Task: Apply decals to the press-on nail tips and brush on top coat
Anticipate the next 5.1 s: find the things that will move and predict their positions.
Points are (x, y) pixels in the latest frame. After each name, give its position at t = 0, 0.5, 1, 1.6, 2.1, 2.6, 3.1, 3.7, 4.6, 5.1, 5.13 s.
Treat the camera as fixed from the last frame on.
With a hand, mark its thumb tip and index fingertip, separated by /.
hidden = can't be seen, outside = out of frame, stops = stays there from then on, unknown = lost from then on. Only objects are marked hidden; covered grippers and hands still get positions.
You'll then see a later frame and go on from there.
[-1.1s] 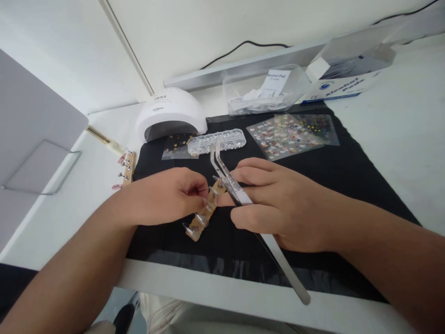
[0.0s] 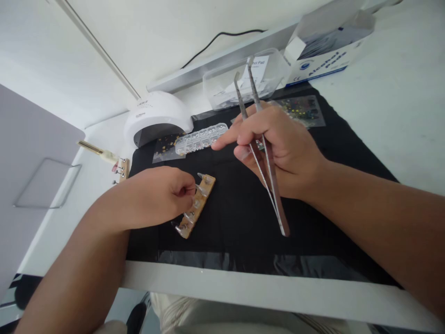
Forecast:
curved metal tweezers: (265, 154) (264, 155) (264, 155) (265, 154) (265, 152) (268, 147) (265, 148) (263, 149) (259, 148) stops
left hand: (186, 199)/(175, 202) (184, 201)/(174, 201) (186, 201)/(174, 203) (187, 198)/(174, 205) (185, 193)/(172, 206) (176, 186)/(179, 193) (189, 195)/(194, 202) (186, 196)/(195, 200) (181, 199)/(194, 203) (183, 202)/(194, 206) (184, 202)/(195, 207)
right hand: (233, 145)/(243, 152) (235, 147)/(243, 153) (233, 147)/(241, 153) (232, 143)/(243, 152) (231, 146)/(239, 151) (232, 143)/(242, 146) (233, 142)/(240, 144) (230, 144)/(239, 145) (229, 143)/(237, 144) (232, 144)/(228, 144) (232, 144)/(226, 143)

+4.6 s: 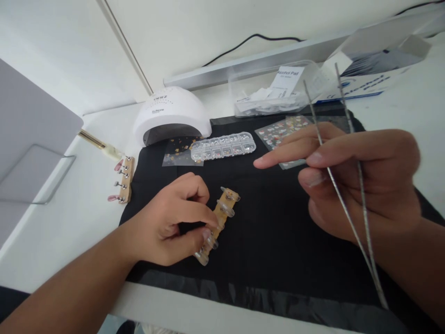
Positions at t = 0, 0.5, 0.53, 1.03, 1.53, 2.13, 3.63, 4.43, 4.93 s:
curved metal tweezers: (347, 187) (351, 191) (351, 191) (365, 193) (373, 160) (358, 140) (343, 134) (362, 134) (408, 120)
clear sheet of orange decals: (181, 151) (181, 151) (181, 151) (181, 151) (181, 151) (181, 151) (181, 151) (184, 151) (196, 152)
left hand: (203, 221)/(220, 230) (206, 226)/(220, 233) (207, 226)/(221, 234) (206, 218)/(219, 225) (210, 216)/(224, 227) (212, 218)/(222, 227) (205, 203)/(215, 203) (186, 162)/(192, 149) (167, 155)/(189, 147)
right hand: (288, 169)/(306, 174) (293, 171)/(298, 174) (295, 171)/(296, 172) (309, 184)/(303, 142) (367, 154)/(325, 111) (344, 128)/(293, 137) (358, 103)/(300, 132) (381, 102)/(302, 136) outside/(347, 116)

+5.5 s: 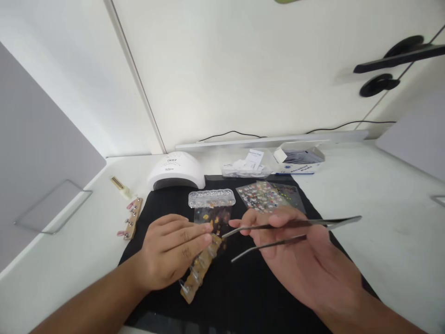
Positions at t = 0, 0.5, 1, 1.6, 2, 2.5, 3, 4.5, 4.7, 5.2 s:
curved metal tweezers: (295, 232) (325, 244) (343, 273) (344, 284) (313, 287) (265, 275) (270, 263) (356, 287) (353, 280) (328, 270)
clear sheet of orange decals: (213, 225) (229, 230) (227, 239) (225, 243) (213, 233) (189, 254) (193, 224) (215, 220) (217, 222) (214, 241)
left hand: (197, 241)/(210, 240) (193, 242)/(217, 226) (194, 270)/(219, 233) (199, 259)/(208, 225) (194, 236)/(190, 219) (181, 228)/(183, 227) (181, 228)/(177, 190) (209, 275)/(221, 237) (203, 278)/(209, 236) (194, 248)/(187, 211)
right hand: (324, 222)/(280, 222) (343, 251)/(284, 230) (346, 287)/(285, 237) (345, 302)/(284, 247) (324, 307)/(267, 253) (286, 292)/(234, 259) (287, 271)/(244, 244) (350, 294)/(286, 243) (356, 289)/(292, 239) (326, 277)/(272, 241)

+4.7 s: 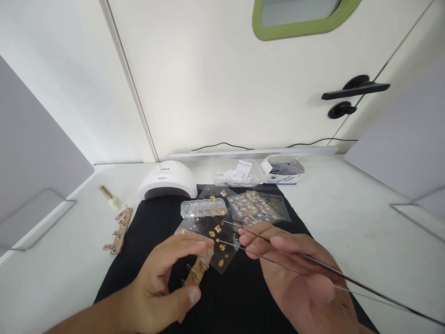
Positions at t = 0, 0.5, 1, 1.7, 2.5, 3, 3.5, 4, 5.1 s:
curved metal tweezers: (327, 276) (307, 269) (304, 276) (280, 271) (278, 271) (272, 266) (268, 274) (268, 276) (274, 262)
clear sheet of orange decals: (211, 229) (209, 248) (207, 250) (203, 249) (208, 257) (205, 253) (198, 248) (199, 251) (199, 236)
left hand: (195, 289)/(202, 244) (187, 257)/(181, 219) (188, 258)/(188, 225) (189, 255)/(191, 228) (191, 259)/(190, 252) (189, 251)/(190, 228) (182, 239)/(181, 223) (191, 259)/(193, 233) (187, 252)/(193, 238)
right hand: (329, 284)/(277, 242) (307, 276)/(260, 245) (307, 295)/(255, 258) (302, 289)/(248, 252) (300, 290)/(249, 250) (290, 283)/(243, 250) (293, 301)/(237, 259) (293, 300)/(239, 258) (311, 272)/(255, 249)

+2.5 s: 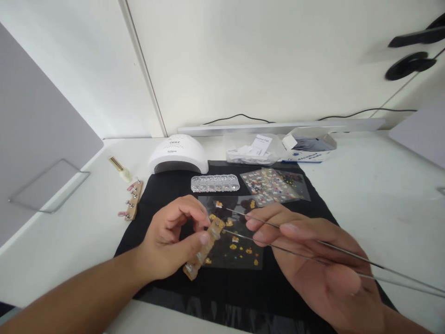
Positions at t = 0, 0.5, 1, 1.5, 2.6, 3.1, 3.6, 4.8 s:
curved metal tweezers: (330, 255) (322, 250) (312, 256) (313, 259) (319, 244) (323, 246) (313, 242) (319, 257)
clear sheet of orange decals: (230, 232) (227, 228) (218, 222) (220, 226) (217, 211) (211, 202) (198, 193) (219, 214)
left hand: (209, 232)/(208, 225) (205, 225)/(208, 202) (198, 213)/(198, 196) (208, 232)/(212, 207) (203, 225)/(212, 212) (205, 225)/(205, 209) (197, 209)/(192, 193) (203, 222)/(218, 217)
right hand: (363, 281)/(287, 229) (348, 271)/(279, 228) (347, 290)/(269, 237) (348, 289)/(272, 237) (378, 261)/(293, 228) (387, 265)/(293, 231) (358, 251)/(286, 225) (358, 282)/(277, 236)

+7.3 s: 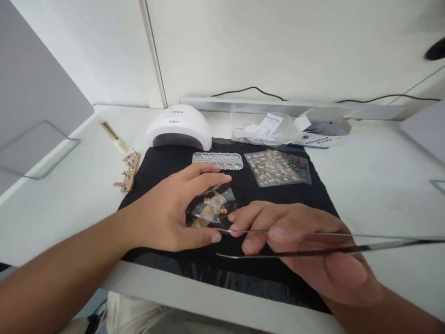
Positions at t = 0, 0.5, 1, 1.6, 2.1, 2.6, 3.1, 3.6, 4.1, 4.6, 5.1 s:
curved metal tweezers: (334, 244) (317, 235) (317, 230) (303, 229) (289, 223) (286, 222) (284, 217) (281, 221) (282, 221) (286, 221) (288, 220)
clear sheet of orange decals: (212, 206) (210, 210) (211, 206) (213, 215) (214, 225) (214, 225) (215, 227) (215, 224) (216, 225) (219, 228) (214, 222)
left hand: (219, 237)/(238, 180) (220, 222)/(233, 197) (219, 214)/(225, 207) (212, 219)/(223, 214) (213, 223)/(214, 230) (211, 223)/(217, 230) (211, 223)/(216, 233) (210, 218)/(216, 231) (212, 219)/(217, 231) (218, 225)/(216, 234) (215, 219)/(220, 232)
right hand: (385, 264)/(275, 239) (369, 247)/(269, 232) (369, 245)/(273, 224) (391, 247)/(291, 218) (361, 237)/(276, 218) (346, 228)/(276, 220) (336, 218)/(276, 214) (329, 219)/(278, 215) (328, 222)/(275, 220) (347, 217)/(283, 214) (351, 221)/(285, 215)

